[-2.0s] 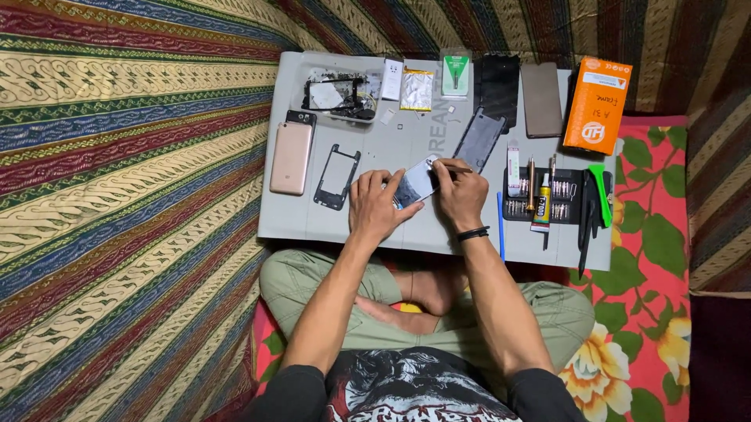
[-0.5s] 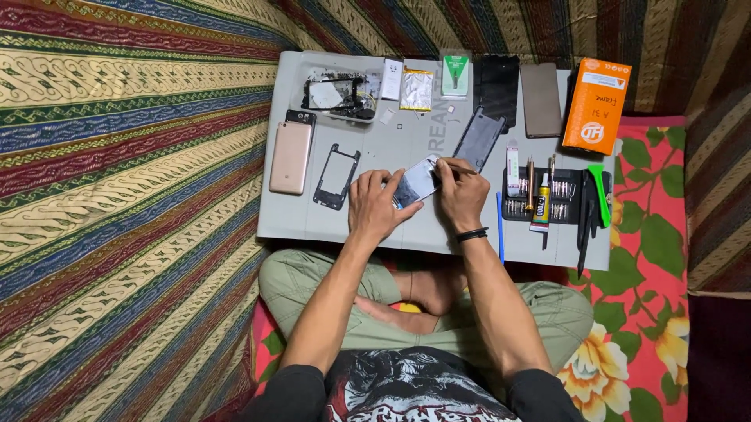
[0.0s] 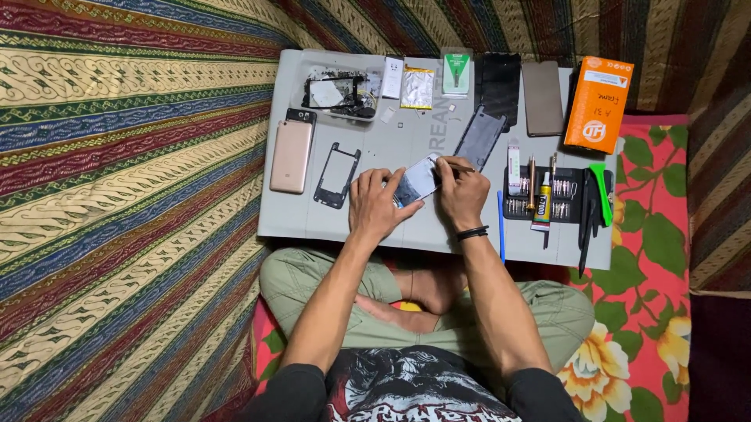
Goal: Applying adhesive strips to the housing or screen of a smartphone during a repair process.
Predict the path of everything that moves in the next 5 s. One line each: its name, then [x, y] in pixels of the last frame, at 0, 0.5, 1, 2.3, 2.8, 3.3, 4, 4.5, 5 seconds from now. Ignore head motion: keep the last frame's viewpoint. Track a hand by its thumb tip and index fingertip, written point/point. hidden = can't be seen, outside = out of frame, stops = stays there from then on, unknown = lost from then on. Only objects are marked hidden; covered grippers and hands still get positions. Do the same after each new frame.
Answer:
thin metal pry tool: [455, 166] [455, 166] [455, 167] [453, 167] [460, 166] [472, 164] [470, 163] stops
left hand: [421, 204]/[403, 171] [421, 204]/[403, 170] [422, 204]/[404, 171] [421, 205]/[402, 171] [422, 206]/[401, 171] [423, 160]/[431, 155] [434, 147]/[426, 150] [415, 140]/[409, 138] [368, 80]/[358, 90]
right hand: [441, 162]/[439, 161] [441, 162]/[439, 163] [440, 162]/[438, 162] [438, 162]/[438, 162] [444, 161]/[441, 160] [457, 158]/[456, 157] stops

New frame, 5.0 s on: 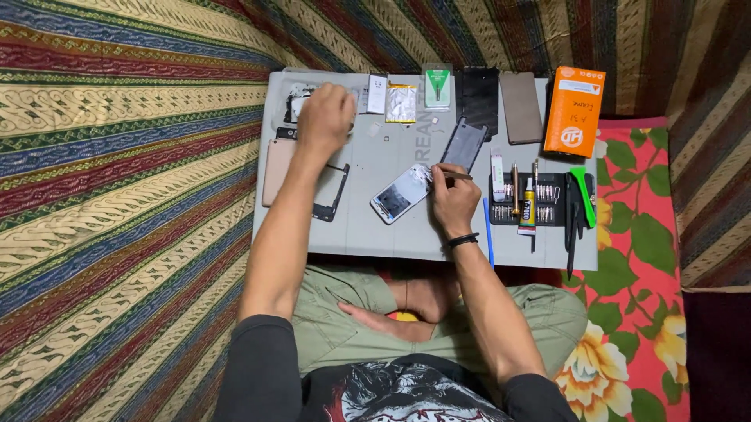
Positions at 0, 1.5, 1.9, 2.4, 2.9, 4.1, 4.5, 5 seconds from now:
thin metal pry tool: [451, 175] [435, 170] [434, 170] [433, 170] [434, 170] [436, 170] [439, 179] [431, 183]
left hand: [351, 97]/[343, 107] [413, 206]/[391, 176] [412, 205]/[391, 176] [413, 205]/[392, 175] [414, 205]/[392, 176] [413, 206]/[391, 176] [404, 196]/[399, 179] [395, 194]/[395, 192]
right hand: [436, 168]/[436, 167] [420, 164]/[420, 171] [419, 165]/[421, 170] [418, 165]/[418, 169] [420, 164]/[420, 169] [421, 164]/[420, 166] [420, 178]/[419, 181] [416, 181]/[415, 184]

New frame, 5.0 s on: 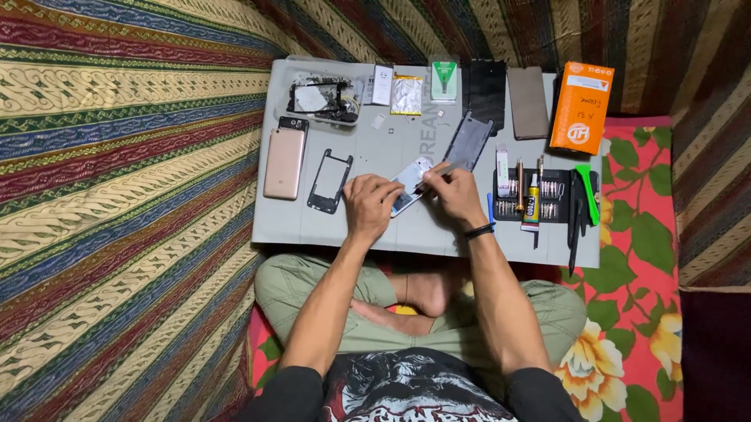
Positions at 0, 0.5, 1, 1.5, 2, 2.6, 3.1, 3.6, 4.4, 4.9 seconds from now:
white smartphone with broken screen: [407, 186] [406, 185] [406, 185] [409, 180] [409, 182] [408, 182] [408, 182] [418, 175] [420, 174] [413, 180]
thin metal pry tool: [438, 178] [460, 163] [464, 160] [454, 162] [458, 162] [459, 162] [466, 160] stops
left hand: [402, 189]/[402, 187] [343, 98]/[338, 119] [388, 172]/[384, 156] [400, 197]/[394, 176] [400, 198]/[398, 162] [382, 150]/[377, 149] [331, 98]/[345, 80] [427, 190]/[423, 166] [429, 188]/[427, 176] [355, 116]/[354, 117]
right hand: [424, 175]/[422, 178] [444, 160]/[441, 165] [448, 155]/[444, 159] [438, 159]/[436, 162] [441, 159]/[438, 162] [442, 158]/[439, 161] [449, 156]/[447, 158] [458, 154]/[454, 159] stops

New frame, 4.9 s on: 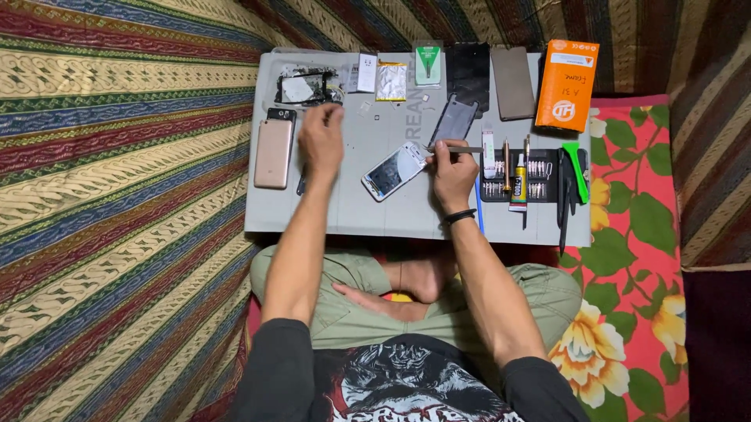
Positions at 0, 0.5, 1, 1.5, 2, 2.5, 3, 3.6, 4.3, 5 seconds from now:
left hand: [338, 111]/[337, 112] [397, 170]/[396, 149] [410, 189]/[412, 172] [407, 187]/[404, 165] [318, 74]/[317, 76] [338, 104]/[327, 115] [406, 215]/[406, 197] [391, 195]/[392, 179] [378, 191]/[386, 176] [285, 105]/[307, 67]

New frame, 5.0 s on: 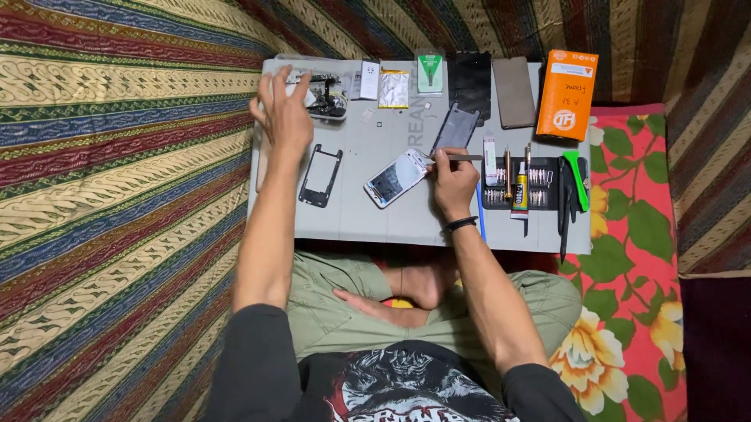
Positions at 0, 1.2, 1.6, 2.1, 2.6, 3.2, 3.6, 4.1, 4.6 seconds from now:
left hand: [287, 113]/[310, 74] [364, 144]/[350, 126] [373, 139]/[353, 120] [356, 137]/[348, 119] [295, 86]/[301, 68] [412, 177]/[409, 150] [418, 176]/[413, 153] [406, 199]/[388, 163] [405, 198]/[388, 167]

